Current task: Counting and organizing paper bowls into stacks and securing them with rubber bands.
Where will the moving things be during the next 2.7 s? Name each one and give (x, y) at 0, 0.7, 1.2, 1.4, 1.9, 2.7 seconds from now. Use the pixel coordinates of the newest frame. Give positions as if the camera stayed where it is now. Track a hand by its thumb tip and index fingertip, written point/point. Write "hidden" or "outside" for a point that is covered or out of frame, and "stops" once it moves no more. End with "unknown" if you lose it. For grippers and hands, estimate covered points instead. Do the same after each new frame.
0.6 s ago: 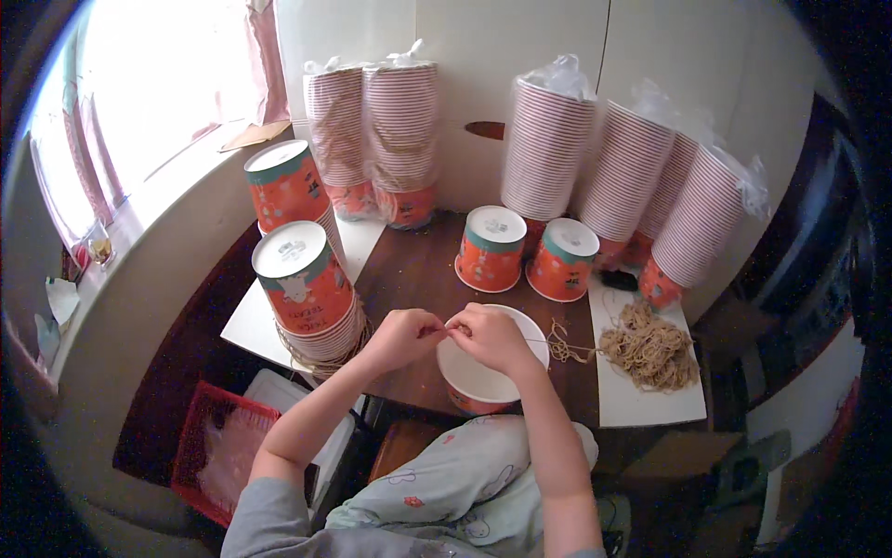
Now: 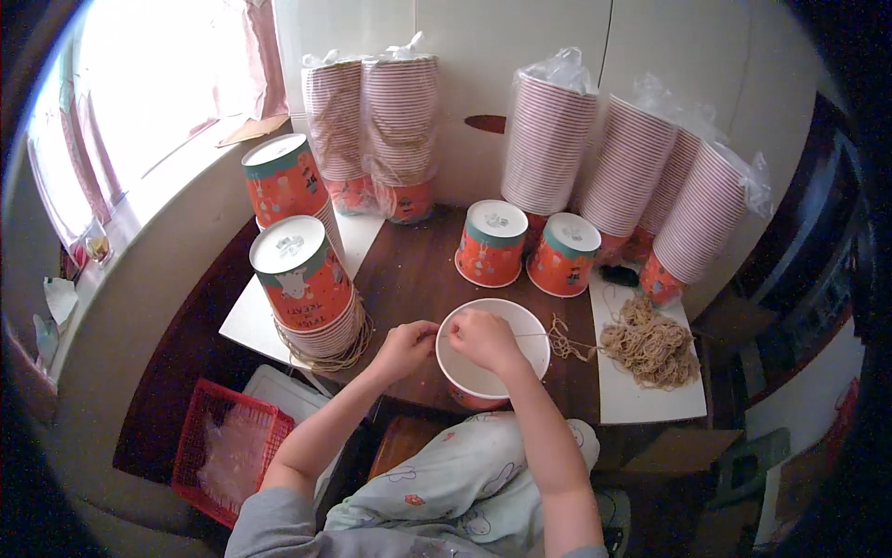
orange paper bowl with white interior: (492, 354) (493, 354) (471, 348) stops
strand of tan twine: (524, 335) (525, 334) (513, 328) (475, 339) (428, 339) (442, 325)
left hand: (433, 337)/(439, 329) (434, 338)/(435, 331) (406, 335)/(407, 335) (402, 333)/(404, 337) (397, 301)/(396, 303) (437, 318)/(438, 319)
right hand: (455, 335)/(458, 333) (451, 335)/(457, 331) (589, 287)/(600, 290) (515, 306)/(517, 304) (445, 347)/(448, 318) (446, 321)/(442, 307)

